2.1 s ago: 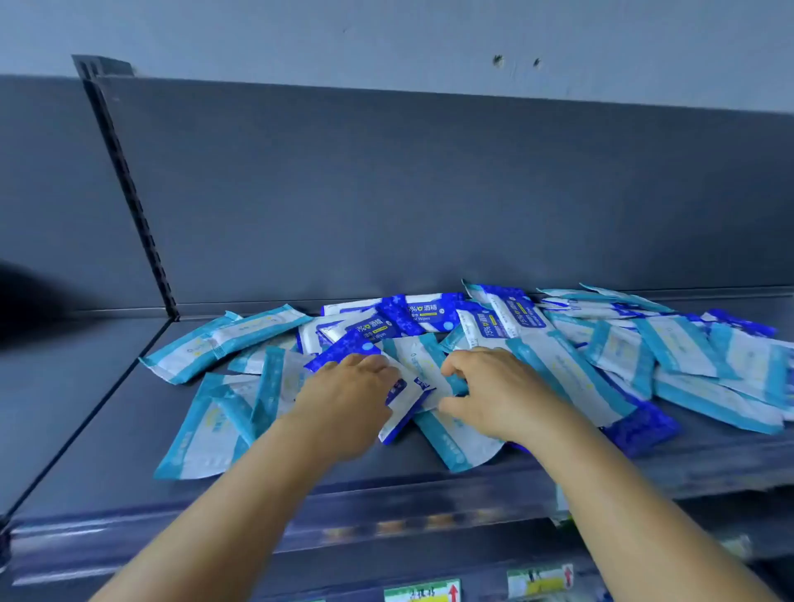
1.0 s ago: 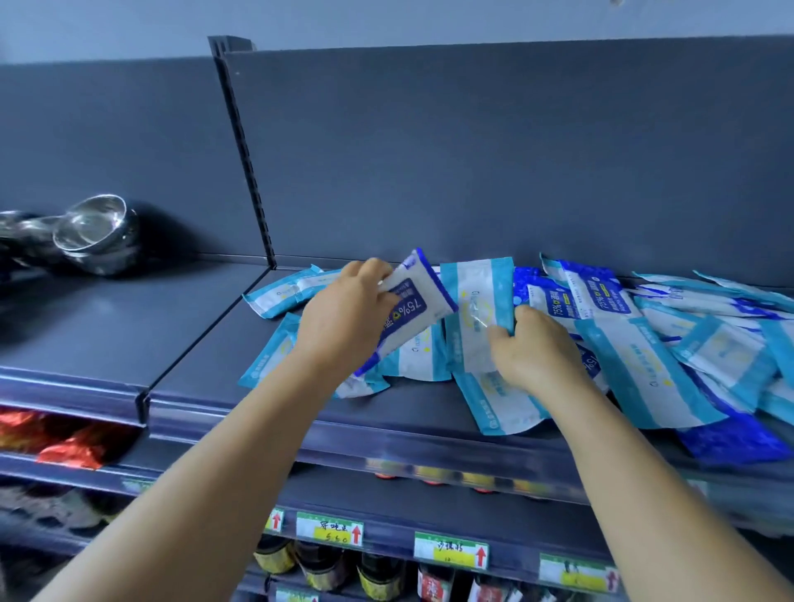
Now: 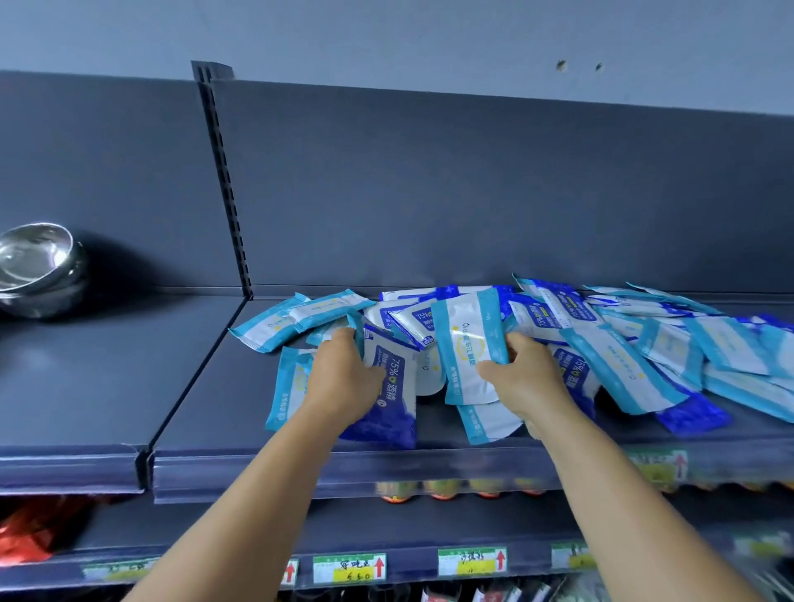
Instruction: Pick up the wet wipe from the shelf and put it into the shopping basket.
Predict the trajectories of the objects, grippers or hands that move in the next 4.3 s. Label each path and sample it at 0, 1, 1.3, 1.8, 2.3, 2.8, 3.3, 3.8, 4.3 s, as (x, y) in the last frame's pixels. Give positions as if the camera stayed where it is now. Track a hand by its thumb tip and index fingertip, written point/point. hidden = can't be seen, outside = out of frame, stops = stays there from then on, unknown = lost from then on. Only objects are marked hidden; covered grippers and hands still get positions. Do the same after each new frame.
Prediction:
blue and white wet wipe packs: (386, 389) outside outside hidden hidden hidden hidden hidden hidden
teal and white wet wipe pack: (471, 346) outside hidden hidden hidden hidden hidden hidden hidden
left hand: (374, 364)/(365, 341) (786, 490)/(784, 467) outside unknown
right hand: (480, 358)/(484, 346) outside unknown

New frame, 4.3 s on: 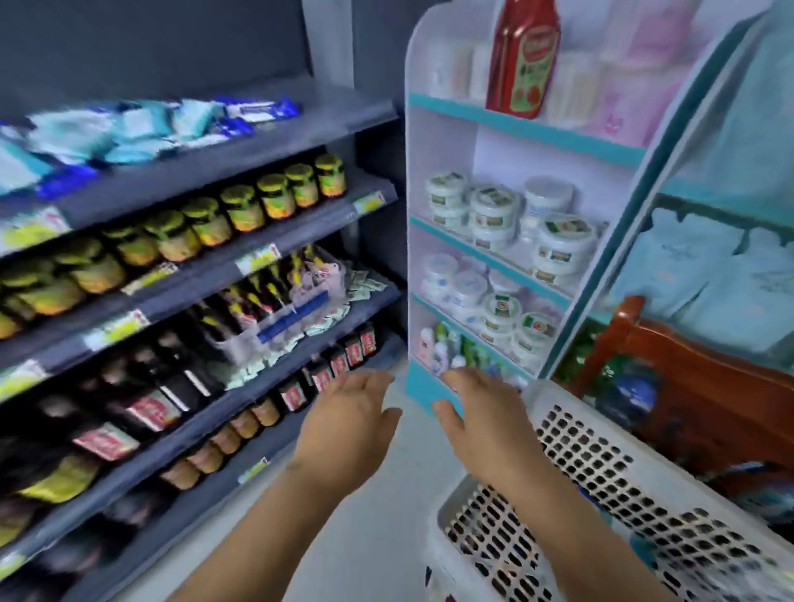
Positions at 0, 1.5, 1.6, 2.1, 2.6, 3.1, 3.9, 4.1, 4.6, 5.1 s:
teal and white wet wipe packs: hidden outside outside outside outside outside outside outside outside (181, 415)
teal and blue wet wipe packs: outside outside outside outside outside outside outside outside outside (273, 456)
left hand: (401, 398)/(398, 360) outside outside outside outside outside outside outside outside (206, 418)/(202, 385)
right hand: (435, 392)/(441, 370) outside outside outside outside outside outside outside outside (299, 443)/(321, 421)

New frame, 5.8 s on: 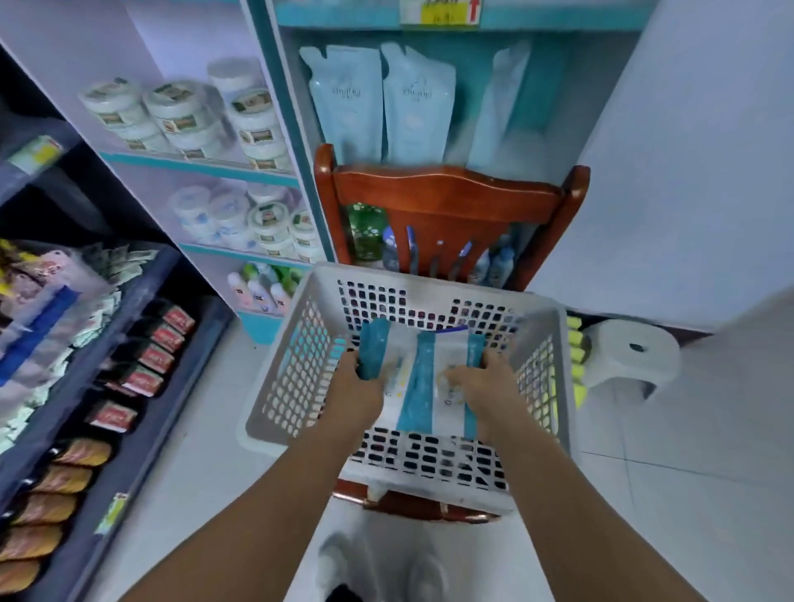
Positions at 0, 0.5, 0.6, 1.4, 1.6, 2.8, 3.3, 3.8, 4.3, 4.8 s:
teal and white wet wipe packs: (391, 372) (394, 410) (393, 414) (390, 420) (390, 420) hidden hidden hidden hidden hidden
teal and blue wet wipe packs: (444, 384) (428, 411) (426, 416) (424, 439) (424, 439) hidden hidden hidden hidden hidden
left hand: (388, 368)/(382, 357) (391, 407)/(383, 392) (390, 411)/(385, 398) (382, 389)/(386, 358) (331, 381)/(330, 346) unknown
right hand: (446, 381)/(451, 363) (437, 409)/(434, 403) (433, 409)/(432, 409) (414, 379)/(417, 352) (372, 372)/(373, 334) unknown

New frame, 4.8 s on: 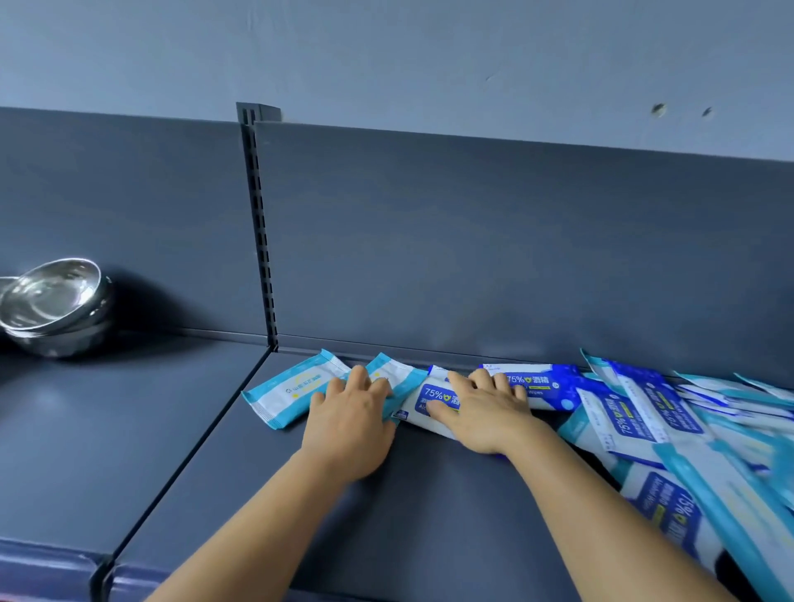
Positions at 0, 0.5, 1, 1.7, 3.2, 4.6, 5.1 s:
teal and white wet wipe packs: (391, 384) (392, 427) (398, 444) outside hidden hidden hidden
blue and white alcohol wipe packs: (447, 403) (473, 465) (497, 460) outside hidden hidden hidden
left hand: (395, 411)/(387, 384) (389, 437)/(350, 399) (386, 440)/(373, 442) outside unknown
right hand: (430, 401)/(450, 373) (450, 453)/(488, 438) (519, 435)/(518, 432) outside unknown

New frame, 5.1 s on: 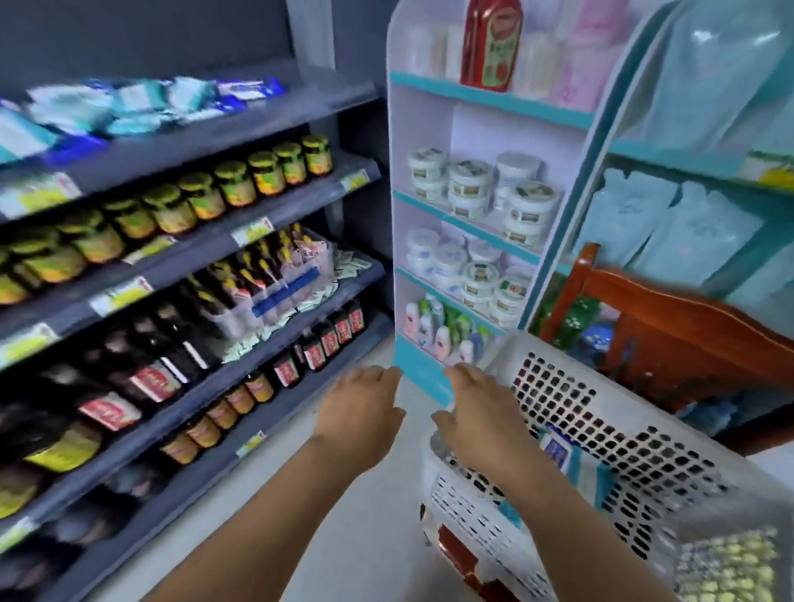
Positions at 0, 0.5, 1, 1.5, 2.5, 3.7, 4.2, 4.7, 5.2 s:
teal and blue wet wipe packs: outside outside outside outside outside outside outside outside (52, 178)
left hand: (407, 397)/(403, 356) (25, 338)/(32, 293) outside outside outside outside outside outside (16, 161)/(4, 136)
right hand: (431, 405)/(443, 375) (72, 330)/(92, 283) outside outside outside outside outside outside (73, 159)/(73, 152)

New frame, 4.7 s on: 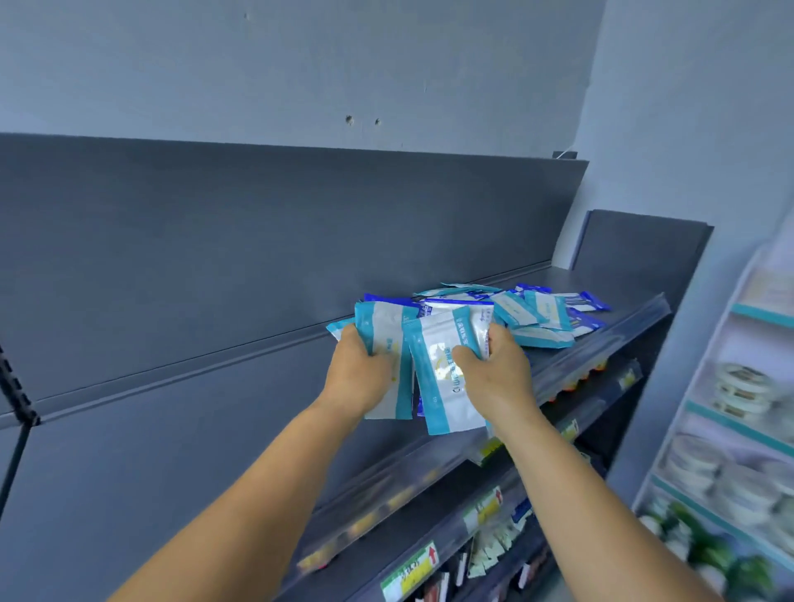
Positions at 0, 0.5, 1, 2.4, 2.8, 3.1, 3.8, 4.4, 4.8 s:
teal and white wet wipe pack: (387, 360) (690, 444) outside outside outside outside hidden hidden hidden
teal and blue wet wipe packs: (449, 370) (773, 480) outside outside outside outside hidden hidden hidden
left hand: (381, 350)/(383, 337) (658, 432)/(664, 410) outside outside outside outside outside (751, 571)/(704, 487) (587, 448)/(554, 393)
right hand: (458, 345)/(466, 336) outside outside outside outside outside outside (768, 556)/(726, 472) (596, 435)/(575, 379)

